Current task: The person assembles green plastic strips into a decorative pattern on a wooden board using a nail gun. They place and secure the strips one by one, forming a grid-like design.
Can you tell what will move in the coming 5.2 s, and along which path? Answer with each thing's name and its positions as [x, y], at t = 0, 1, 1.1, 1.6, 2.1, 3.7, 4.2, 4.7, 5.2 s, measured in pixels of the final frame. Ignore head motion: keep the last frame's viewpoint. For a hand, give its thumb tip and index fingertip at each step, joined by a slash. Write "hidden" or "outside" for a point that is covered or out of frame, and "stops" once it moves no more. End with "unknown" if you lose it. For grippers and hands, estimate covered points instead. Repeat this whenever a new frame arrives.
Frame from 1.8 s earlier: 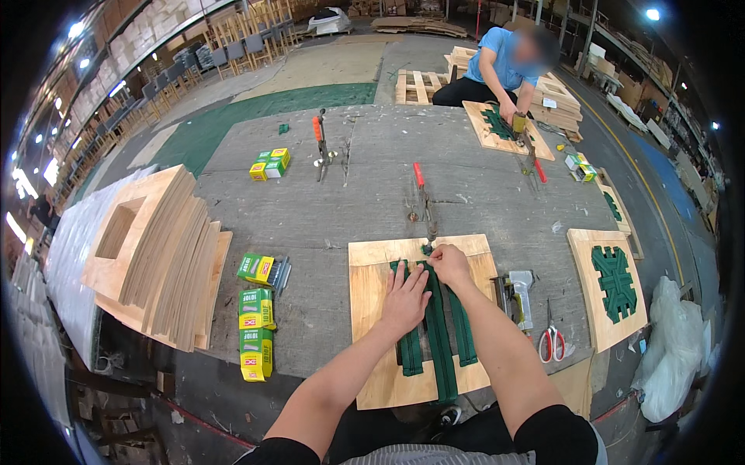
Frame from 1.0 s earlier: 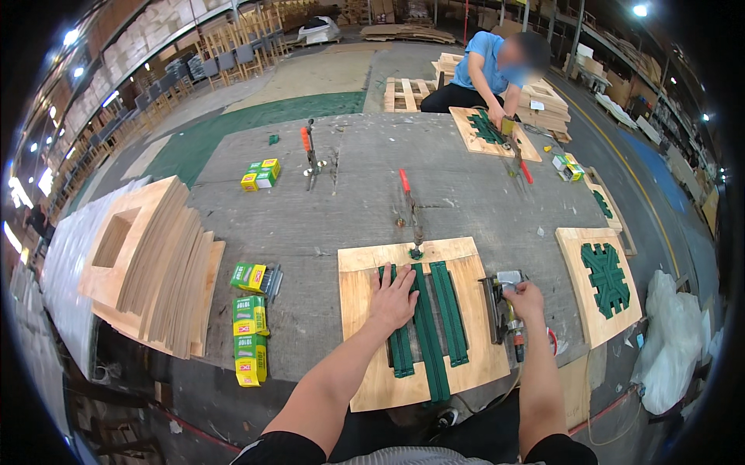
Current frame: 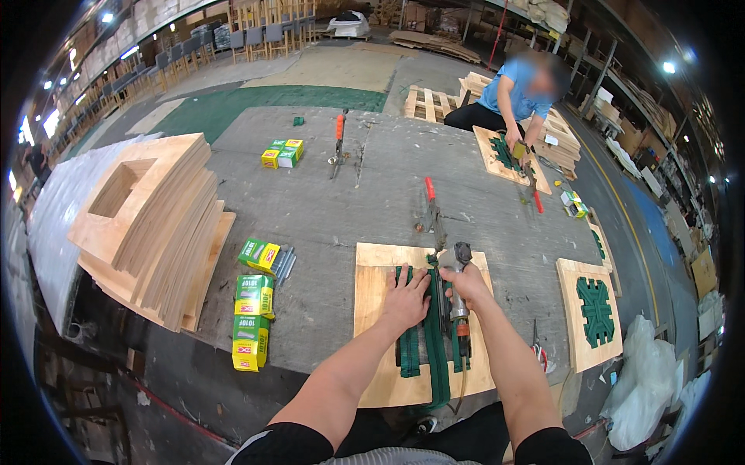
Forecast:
silver pneumatic nail gun: [459, 296] [445, 289] [445, 289] [449, 293] [459, 288] [485, 293] stops
long green strip: [435, 338] [436, 342] [437, 344] [437, 345] [438, 344] [429, 357] [436, 361] stops
left hand: [429, 297]/[428, 274] [426, 299]/[425, 286] [426, 298]/[425, 288] [426, 299]/[425, 290] [427, 298]/[426, 288] [437, 407]/[438, 409] [425, 437]/[420, 438] [415, 396]/[445, 369] [412, 396]/[442, 376]
right hand: [439, 270]/[444, 269] [428, 274]/[433, 272] [428, 273]/[433, 271] [432, 278]/[437, 274] [440, 276]/[445, 272] [476, 394]/[473, 386] [434, 358]/[418, 364] [428, 387]/[419, 395] [428, 400]/[418, 408]

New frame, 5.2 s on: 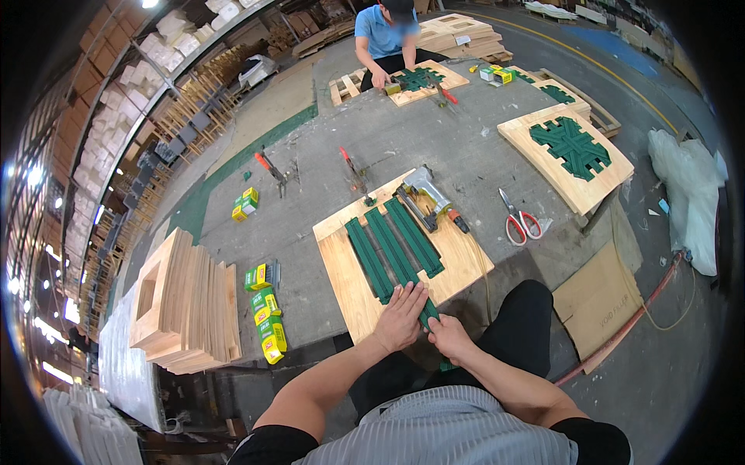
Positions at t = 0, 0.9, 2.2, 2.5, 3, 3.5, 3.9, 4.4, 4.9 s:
silver pneumatic nail gun: [427, 198] [427, 198] [427, 198] [427, 198] [427, 198] [427, 198] [437, 194] [447, 186] [452, 280]
long green strip: [411, 281] [412, 281] [415, 279] [419, 280] [417, 274] [419, 269] [418, 259] [414, 257] [418, 267]
left hand: [416, 321]/[426, 288] [418, 321]/[431, 294] [426, 331]/[438, 303] [427, 330]/[438, 303] [442, 335]/[437, 329] [449, 329]/[451, 308] [451, 313]/[451, 298] [447, 307]/[446, 293] [443, 312]/[440, 300]
right hand: [428, 317]/[424, 329] [436, 326]/[435, 339] [446, 336]/[448, 347] [447, 335]/[450, 342] [442, 329]/[442, 332] [454, 332]/[459, 327] [449, 191]/[453, 181] [442, 185]/[445, 171] [447, 271]/[452, 267]

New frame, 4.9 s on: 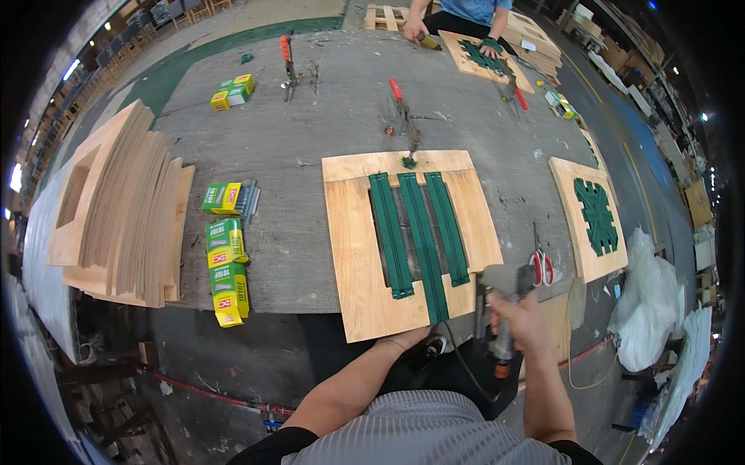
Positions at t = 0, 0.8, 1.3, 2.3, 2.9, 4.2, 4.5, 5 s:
silver pneumatic nail gun: [503, 316] [468, 315] [465, 316] [491, 319] [477, 314] [452, 312] [460, 304] [498, 240]
long green strip: [426, 256] [429, 253] [428, 251] [425, 261] [414, 275] [412, 275] [410, 278] [431, 265]
left hand: [437, 315]/[435, 298] [437, 314]/[435, 299] [437, 314]/[431, 303] [441, 323]/[447, 330] [422, 239]/[428, 248] [424, 242]/[430, 249] [420, 245]/[426, 256] [437, 298]/[432, 293]
right hand: [490, 297]/[491, 292] [449, 309]/[453, 308] [445, 312]/[449, 306] [475, 308]/[477, 306] [458, 307]/[460, 301] [432, 306]/[437, 305] [444, 296]/[446, 295] [494, 212]/[491, 218]

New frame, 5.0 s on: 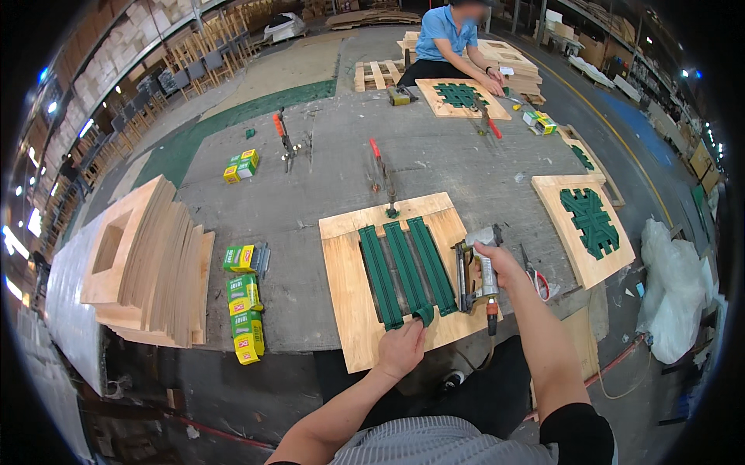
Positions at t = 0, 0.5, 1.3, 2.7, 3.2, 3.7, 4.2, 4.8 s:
silver pneumatic nail gun: [481, 267] [474, 255] [474, 255] [474, 255] [474, 255] [474, 251] [515, 245] [524, 255]
red-handled scissors: [536, 278] [536, 278] [503, 292] [452, 328] [529, 249] [535, 275] stops
long green strip: [417, 300] [412, 308] [402, 318] [395, 332] [366, 334] [375, 340] [371, 337] [370, 309]
left hand: [426, 329]/[422, 325] [417, 330]/[413, 329] [397, 290]/[406, 299] [391, 309]/[400, 315] [363, 312]/[363, 300] [378, 309]/[376, 297] [373, 309]/[371, 295] [360, 264]/[359, 249]
right hand: [472, 242]/[472, 249] [483, 247]/[490, 250] [504, 306]/[503, 279] [449, 337]/[448, 321] [518, 256]/[525, 248] [470, 249]/[482, 249] [511, 242]/[521, 241] [500, 224]/[508, 225]

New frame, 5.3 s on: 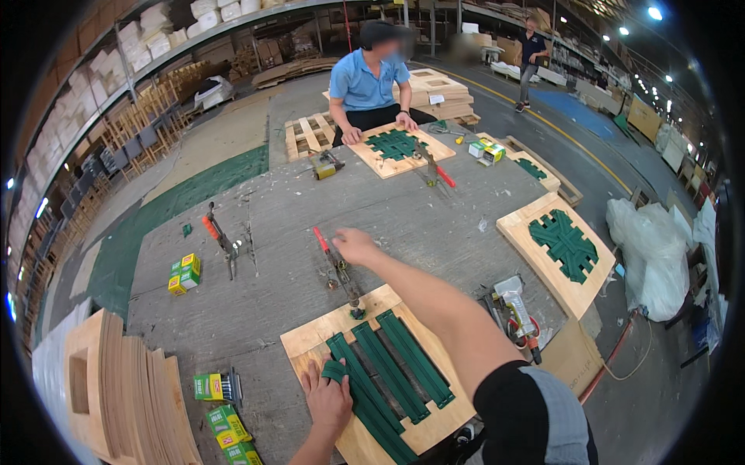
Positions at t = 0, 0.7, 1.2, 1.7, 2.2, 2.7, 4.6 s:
long green strip: [370, 416] [367, 414] [368, 416] [388, 443] [424, 461] hidden outside
wooden board with parallel green strips: [387, 374] [387, 374] [393, 367] [392, 368] [395, 380] [388, 387] [408, 384]
red-handled toggle clamp: [338, 267] [334, 247] stops
left hand: [346, 378]/[341, 361] [348, 380]/[344, 363] [344, 374]/[338, 359] [388, 428]/[384, 418] [418, 446]/[430, 449] [395, 439]/[409, 437] outside/[347, 454]
right hand: [331, 239]/[336, 230] [299, 194]/[300, 207] [453, 363]/[455, 349] [469, 381]/[479, 365] [467, 391]/[475, 374] [460, 415]/[458, 403] [432, 428]/[424, 427]

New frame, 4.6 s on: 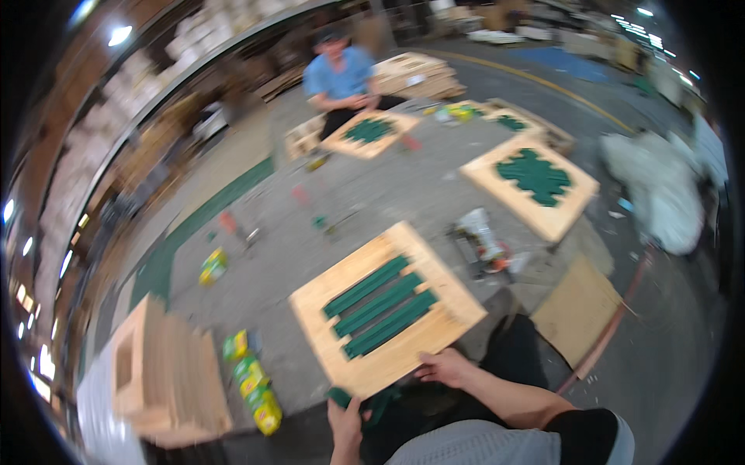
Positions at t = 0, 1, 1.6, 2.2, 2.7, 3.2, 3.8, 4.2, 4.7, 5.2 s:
long green strip: [370, 407] [374, 370] [376, 359] [372, 353] [372, 346] [370, 350] [362, 345] [364, 347] [368, 352] [369, 352]
red-handled toggle clamp: [313, 212] [313, 212] [313, 212] [313, 212] [313, 212] [317, 222] [336, 249] [335, 244] [320, 229] [320, 229]
left hand: [357, 397]/[345, 387] [356, 343]/[361, 328] [348, 325]/[341, 312] [341, 314]/[337, 301] [341, 307]/[334, 295] [341, 312]/[335, 299] [343, 320]/[337, 306] [343, 316]/[337, 303] [338, 310]/[332, 299] [336, 306]/[330, 293]
right hand: [419, 354]/[414, 357] [422, 359]/[424, 371] [423, 361]/[424, 371] [424, 372]/[429, 381] [404, 277]/[404, 280] [283, 197]/[286, 185] [291, 215]/[298, 205] [291, 207]/[300, 197] [356, 203]/[361, 182] [453, 264]/[454, 246]

